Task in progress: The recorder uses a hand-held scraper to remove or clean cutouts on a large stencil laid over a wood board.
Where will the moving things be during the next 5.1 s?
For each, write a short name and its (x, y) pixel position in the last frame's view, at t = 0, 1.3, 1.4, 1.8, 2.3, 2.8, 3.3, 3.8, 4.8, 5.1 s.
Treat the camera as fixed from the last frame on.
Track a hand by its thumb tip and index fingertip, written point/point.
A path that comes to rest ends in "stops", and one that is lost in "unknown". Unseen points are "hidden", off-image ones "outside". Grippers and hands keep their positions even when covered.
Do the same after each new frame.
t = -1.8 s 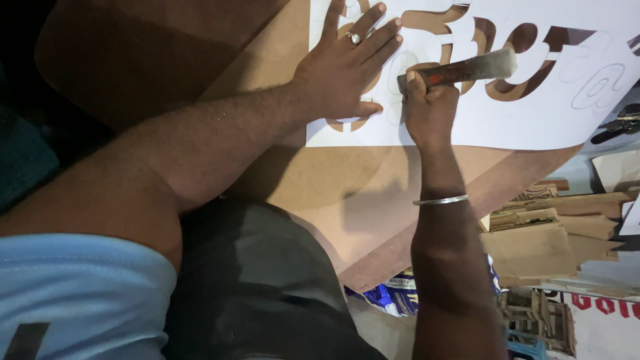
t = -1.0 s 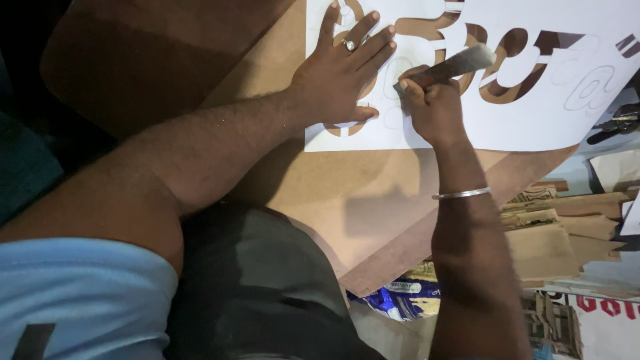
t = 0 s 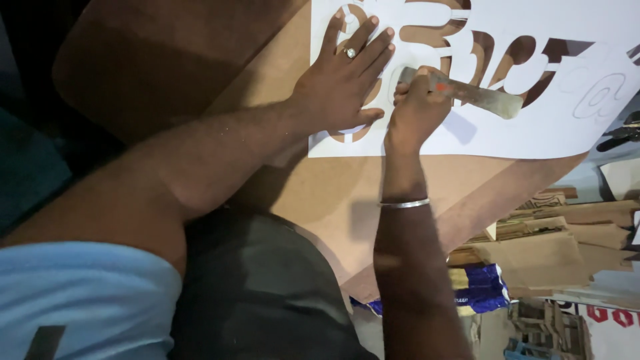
flat metal scraper blade: (460, 91) (458, 84) (459, 84) (459, 82) (457, 81) (455, 77) (453, 80) (452, 79) (448, 78) (444, 77)
left hand: (377, 116)/(388, 46) (376, 99)/(387, 44) stops
right hand: (422, 70)/(416, 69) (421, 67)/(411, 66) (420, 67)/(411, 66) (417, 69)/(410, 65) (414, 68)/(406, 71) (413, 72)/(404, 75) (409, 78)/(402, 82) (407, 85)/(400, 89) (406, 93)/(406, 94) (408, 96)/(407, 97)

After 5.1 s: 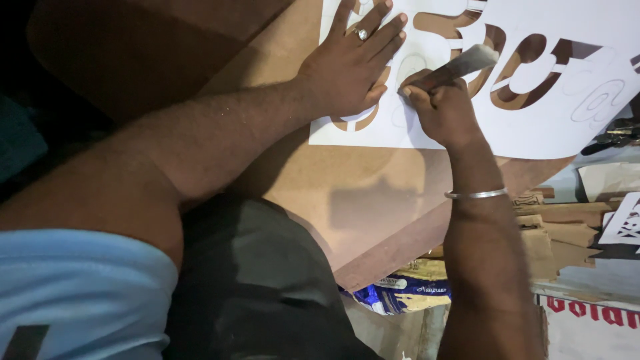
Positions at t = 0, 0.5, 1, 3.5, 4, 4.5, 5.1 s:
flat metal scraper blade: (448, 72) (443, 73) (444, 79) (445, 21) (444, 26) (444, 23) (487, 57)
right hand: (411, 90)/(408, 91) (408, 92)/(406, 92) (411, 96)/(408, 92) (420, 25)/(421, 31) (423, 29)/(420, 39) (431, 39)/(428, 35) (431, 58)/(431, 55)

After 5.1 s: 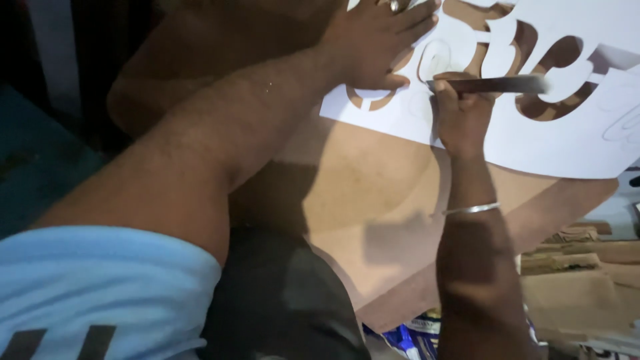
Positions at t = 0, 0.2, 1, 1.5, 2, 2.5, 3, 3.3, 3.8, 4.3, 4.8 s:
flat metal scraper blade: (486, 85) (483, 99) (471, 94) (463, 99) (486, 128) (479, 132) (501, 73) (485, 70) (483, 60) (471, 58) (469, 54)
left hand: (399, 87)/(427, 17) (395, 98)/(423, 30) (392, 101)/(412, 34) (393, 107)/(420, 55) (381, 112)/(403, 85) (372, 145)/(399, 124) (387, 115)/(414, 67) (381, 122)/(413, 77) (387, 118)/(414, 72) stops
right hand: (432, 87)/(432, 84) (438, 88)/(432, 89) (426, 89)/(420, 93) (420, 95)/(414, 94) (457, 105)/(447, 97) (450, 109)/(444, 101) (451, 64)/(452, 62) (435, 70)/(438, 68) (436, 72)/(434, 73) (431, 71)/(432, 71) (431, 70)/(430, 74)

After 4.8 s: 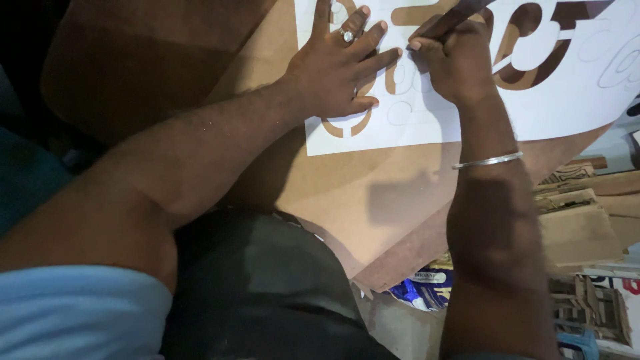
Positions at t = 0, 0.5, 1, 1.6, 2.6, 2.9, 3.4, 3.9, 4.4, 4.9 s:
flat metal scraper blade: (455, 17) (458, 16) (470, 19) (475, 30) (466, 35) (465, 34) (462, 38) (456, 41) (479, 145) (461, 183)
large white paper lettering stencil: (508, 43) (508, 43) (508, 43) (508, 43) (508, 43) (508, 43) (508, 43) (508, 43) (527, 30) (513, 37)
left hand: (374, 102)/(396, 48) (372, 103)/(393, 48) (371, 103)/(392, 50) (371, 103)/(392, 51) (372, 102)/(392, 50) (372, 102)/(393, 49) (373, 102)/(392, 49) (370, 102)/(391, 51) (371, 112)/(393, 55) (358, 137)/(368, 97)
right hand: (414, 43)/(415, 47) (411, 41)/(415, 46) (418, 46)/(419, 50) (423, 52)/(424, 62) (425, 61)/(427, 62) (425, 62)/(425, 68) (428, 64)/(427, 68) (436, 69)/(430, 65) (441, 110)/(443, 106) (449, 155)/(447, 149)

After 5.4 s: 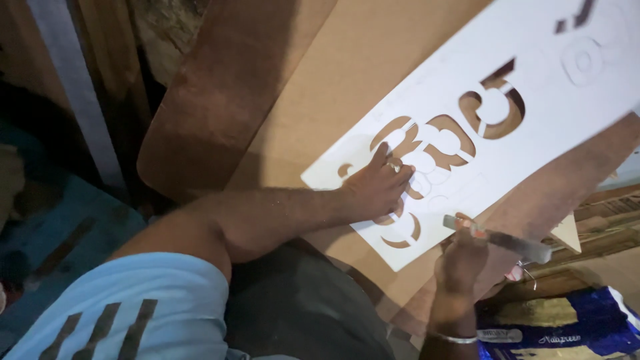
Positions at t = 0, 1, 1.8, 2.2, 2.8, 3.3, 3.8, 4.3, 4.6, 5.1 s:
flat metal scraper blade: (497, 238) (556, 171) (552, 181) (549, 183) (549, 198) (515, 170) (512, 160) (511, 150) (513, 150) (513, 160)
large white paper lettering stencil: (480, 112) (447, 78) (405, 107) stops
left hand: (395, 202)/(402, 176) (404, 183)/(435, 156) (407, 190)/(440, 153) (408, 191)/(440, 154) (411, 190)/(435, 160) stops
right hand: (465, 223)/(459, 217) (508, 169)/(502, 166) (508, 171)/(501, 168) (504, 171)/(499, 169) (504, 178)/(502, 173) (474, 163)/(474, 159) (470, 156)/(467, 157) (467, 153)/(467, 154) (467, 153)/(465, 154) (466, 158)/(465, 159)

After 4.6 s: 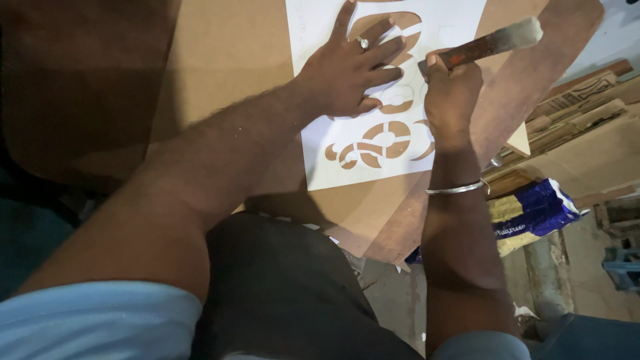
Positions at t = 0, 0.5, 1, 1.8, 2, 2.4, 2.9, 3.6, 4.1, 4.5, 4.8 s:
flat metal scraper blade: (480, 48) (480, 61) (478, 73) (468, 90) (471, 94) (470, 94) (481, 77) (464, 71) (453, 66) (461, 64) (465, 66)
right hand: (430, 58)/(428, 60) (429, 64)/(427, 66) (429, 73)/(428, 72) (426, 85)/(429, 82) (428, 87)/(429, 83) (431, 89)/(431, 82) (439, 79)/(435, 76) (420, 80)/(420, 81) (417, 81)/(418, 80) (419, 82)/(420, 83) (423, 82)/(423, 81)

